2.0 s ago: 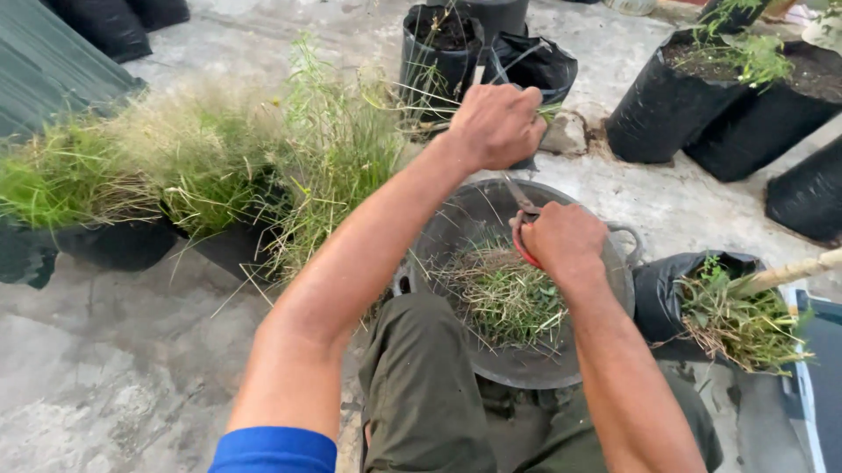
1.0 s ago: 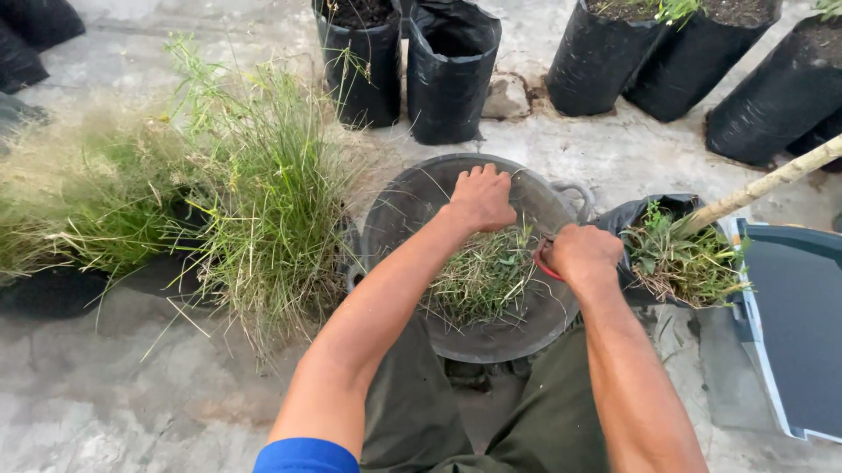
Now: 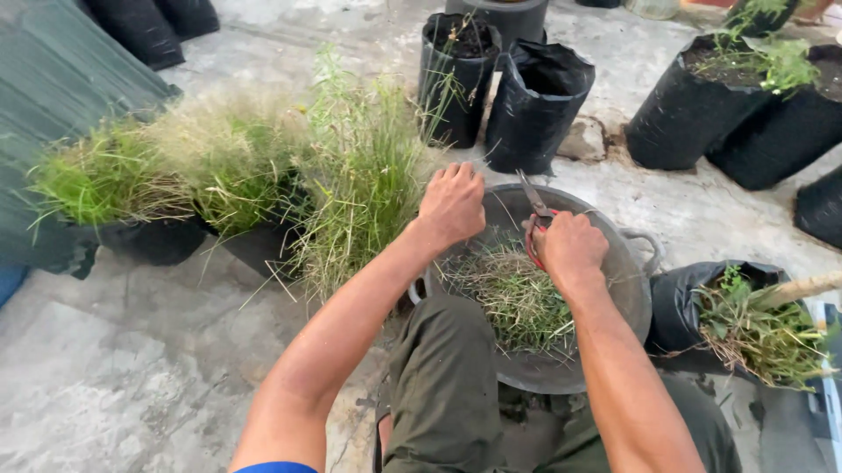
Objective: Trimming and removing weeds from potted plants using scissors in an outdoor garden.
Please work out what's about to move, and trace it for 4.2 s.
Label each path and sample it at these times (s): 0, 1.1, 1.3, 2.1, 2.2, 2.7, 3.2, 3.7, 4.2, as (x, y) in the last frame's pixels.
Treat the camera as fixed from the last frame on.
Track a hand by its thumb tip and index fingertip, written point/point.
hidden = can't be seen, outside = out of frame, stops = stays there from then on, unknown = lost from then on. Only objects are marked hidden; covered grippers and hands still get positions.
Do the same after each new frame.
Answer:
red-handled scissors: (541, 215) (427, 163) (422, 149) (390, 149) (387, 155) (379, 156) (371, 152) (371, 177) (420, 168)
bunch of leafy weed stems: hidden hidden hidden (288, 117) (285, 119) (326, 129) (327, 128) (345, 104) (386, 62)
left hand: (474, 207)/(471, 189) (369, 128)/(372, 108) (358, 131)/(377, 92) (336, 144)/(328, 129) (333, 141)/(326, 131) (333, 129)/(322, 143) (366, 150)/(334, 143) (360, 111)/(347, 124) (391, 71)/(380, 86)
right hand: (525, 226)/(561, 233) (418, 175)/(449, 171) (415, 157)/(444, 153) (391, 168)/(418, 155) (389, 165)/(416, 160) (382, 178)/(408, 154) (366, 175)/(395, 146) (376, 183)/(392, 196) (421, 181)/(447, 181)

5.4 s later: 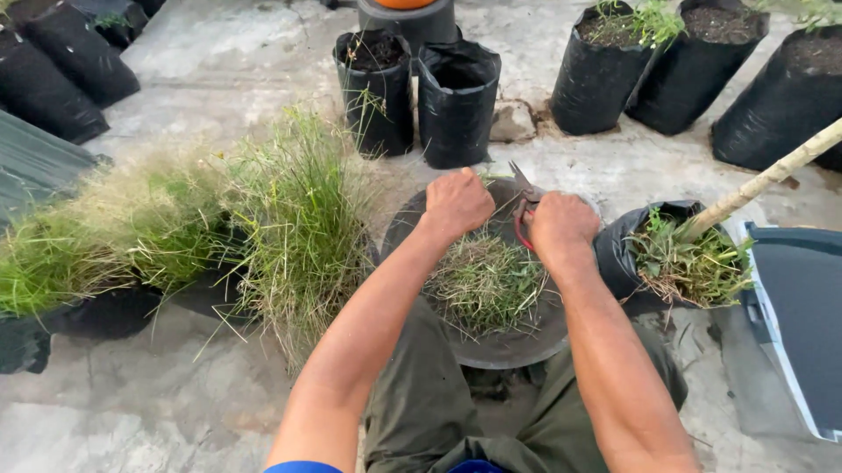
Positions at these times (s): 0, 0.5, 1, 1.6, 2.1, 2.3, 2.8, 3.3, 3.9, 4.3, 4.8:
red-handled scissors: (529, 198) (521, 215) (467, 212) (434, 215) (421, 218) (400, 219) (368, 237) (349, 246) (335, 244) (352, 239) (334, 250)
bunch of leafy weed stems: (482, 181) (464, 221) hidden hidden hidden hidden hidden hidden hidden hidden hidden
bunch of grass stalks: hidden hidden hidden hidden hidden hidden (314, 210) (300, 210) (295, 210) (284, 215) (293, 215)
left hand: (478, 192)/(465, 188) (467, 213)/(463, 202) (423, 233)/(416, 210) (385, 233)/(382, 218) (367, 220)/(365, 203) (346, 225)/(347, 199) (327, 239)/(322, 233) (315, 235)/(306, 236) (310, 240)/(300, 245) (301, 233)/(289, 242) (315, 234)/(296, 246)
right hand: (522, 215)/(548, 219) (513, 229)/(540, 230) (467, 231)/(493, 224) (427, 230)/(455, 222) (417, 232)/(441, 222) (399, 232)/(419, 220) (370, 249)/(386, 232) (363, 254)/(369, 236) (349, 252)/(355, 249) (365, 246)/(375, 240) (348, 253)/(356, 244)

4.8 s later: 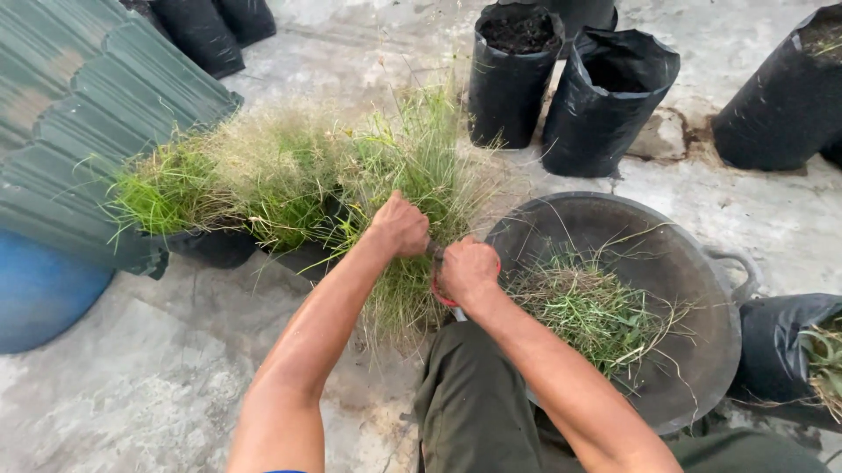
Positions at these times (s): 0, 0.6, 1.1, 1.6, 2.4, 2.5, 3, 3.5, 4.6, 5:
red-handled scissors: (439, 256) (444, 255) (434, 253) (493, 240) (656, 274) (665, 286) (731, 315) (730, 337) (640, 310) (608, 272)
bunch of grass stalks: (408, 210) (400, 196) (400, 196) (436, 189) (640, 226) (641, 238) (673, 315) (677, 328) hidden hidden
left hand: (424, 235)/(403, 242) (409, 214)/(398, 227) (407, 214)/(399, 226) (448, 203)/(444, 204) (634, 249)/(626, 236) (633, 255)/(625, 244) (662, 332)/(660, 319) (660, 350)/(660, 331) (580, 330)/(588, 309) (566, 282)/(568, 244)
right hand: (453, 264)/(463, 256) (457, 268)/(473, 260) (448, 268)/(456, 267) (491, 250)/(510, 257) (646, 282)/(678, 297) (656, 293)/(689, 306) (721, 325)/(757, 343) (720, 345)/(754, 361) (630, 326)/(660, 335) (601, 285)/(628, 289)

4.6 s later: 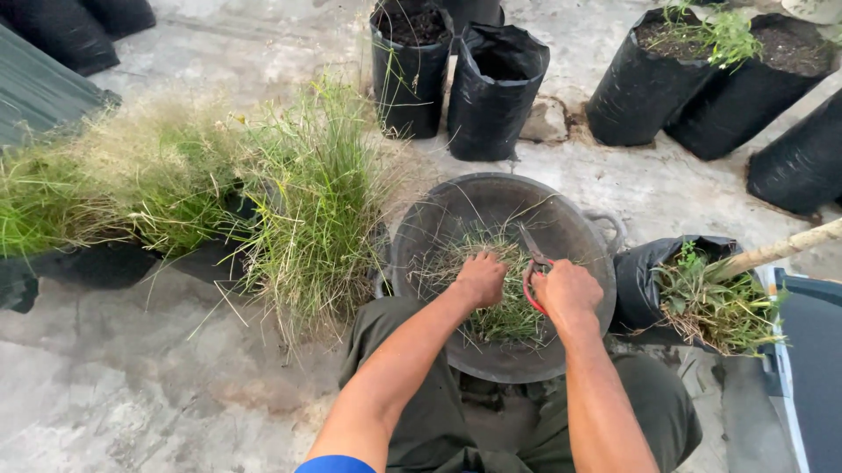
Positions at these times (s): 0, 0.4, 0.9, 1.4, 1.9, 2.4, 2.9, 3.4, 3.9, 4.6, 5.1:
red-handled scissors: (538, 261) (509, 231) (434, 183) (413, 172) (401, 175) (374, 186) (359, 185) (362, 188) (436, 174) (589, 223) (573, 271)
bunch of green grass blades: hidden hidden hidden hidden (312, 141) (322, 145) (329, 146) (316, 127) (398, 62) (564, 197) (529, 284)
left hand: (495, 289)/(499, 270) (474, 245)/(472, 210) (394, 192)/(393, 162) (353, 166)/(373, 129) (317, 164)/(321, 141) (321, 155)/(306, 165) (341, 159)/(321, 164) (323, 127)/(317, 139) (397, 53)/(385, 71) (556, 209)/(547, 199) (530, 271)/(538, 247)
right hand: (532, 277)/(556, 281) (504, 244)/(527, 245) (424, 193)/(459, 192) (399, 178)/(436, 184) (391, 180)/(423, 183) (377, 201)/(398, 186) (360, 196)/(387, 180) (371, 190)/(380, 204) (428, 181)/(456, 191) (579, 230)/(603, 244) (562, 284)/(588, 286)

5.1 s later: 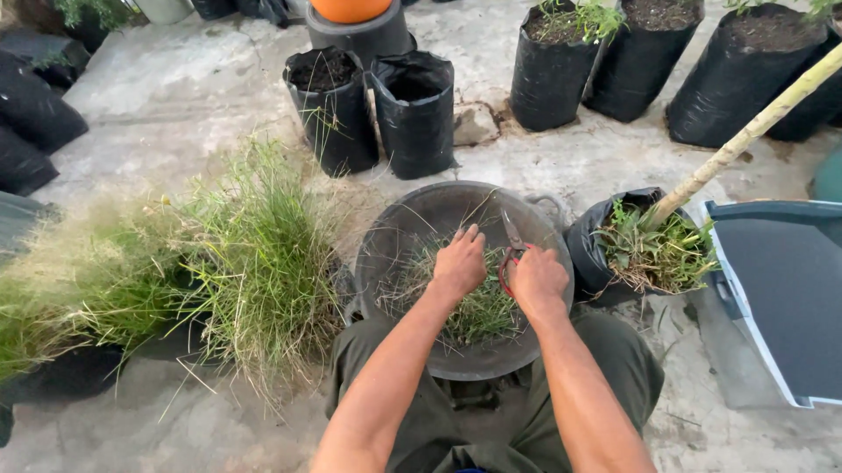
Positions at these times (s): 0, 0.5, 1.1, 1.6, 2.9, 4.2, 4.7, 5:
red-handled scissors: (516, 247) (505, 261) (462, 248) (362, 267) (291, 329) (283, 338) (212, 314) (227, 321)
bunch of dry grass: hidden hidden hidden hidden hidden (240, 333) (224, 336) (222, 332)
left hand: (476, 257)/(478, 233) (476, 287)/(476, 256) (444, 269)/(432, 238) (343, 287)/(317, 266) (293, 353)/(292, 362) (247, 328)/(247, 336) (232, 338)/(231, 353) (221, 339)/(222, 352)
right hand: (508, 262)/(533, 258) (497, 278)/(521, 275) (455, 266)/(482, 257) (363, 287)/(386, 267) (296, 341)/(315, 324) (279, 351)/(310, 342) (216, 325)/(237, 292) (243, 323)/(246, 295)

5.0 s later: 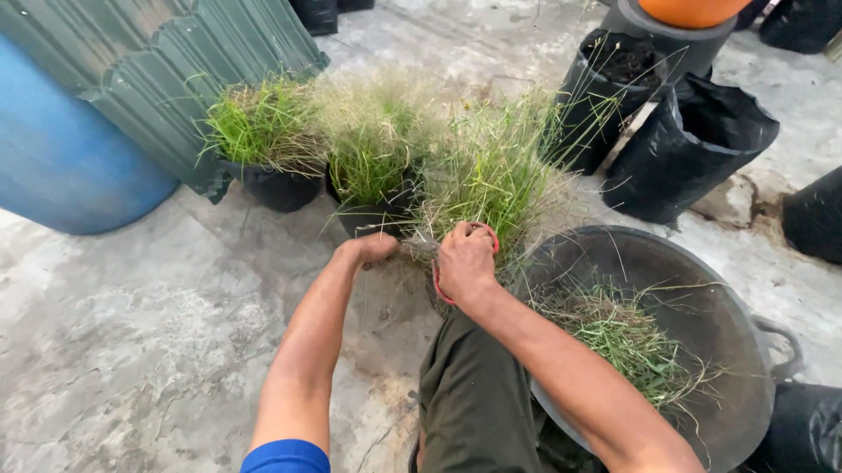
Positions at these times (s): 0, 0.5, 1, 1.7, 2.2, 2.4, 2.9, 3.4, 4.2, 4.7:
red-handled scissors: (437, 251) (428, 262) (420, 251) (409, 247) (474, 241) (553, 273) (740, 389) (713, 389) (534, 299) (521, 291)
bunch of dry grass: (399, 246) (403, 243) (404, 237) (403, 224) (456, 118) (562, 127) (814, 249) (654, 321) hidden hidden
left hand: (395, 251)/(388, 261) (395, 242)/(393, 248) (405, 241)/(399, 244) (400, 222)/(395, 226) (454, 115)/(442, 142) (556, 122)/(541, 151) (801, 259)/(785, 261) (637, 338)/(646, 327) (468, 243)/(465, 233) (465, 239)/(454, 242)
right hand: (448, 262)/(464, 241) (442, 268)/(454, 251) (429, 261)/(441, 251) (422, 266)/(424, 264) (454, 255)/(494, 250) (532, 277)/(576, 291) (719, 377)/(757, 408) (704, 395)/(736, 424) (529, 307)/(554, 310) (523, 303)/(546, 300)

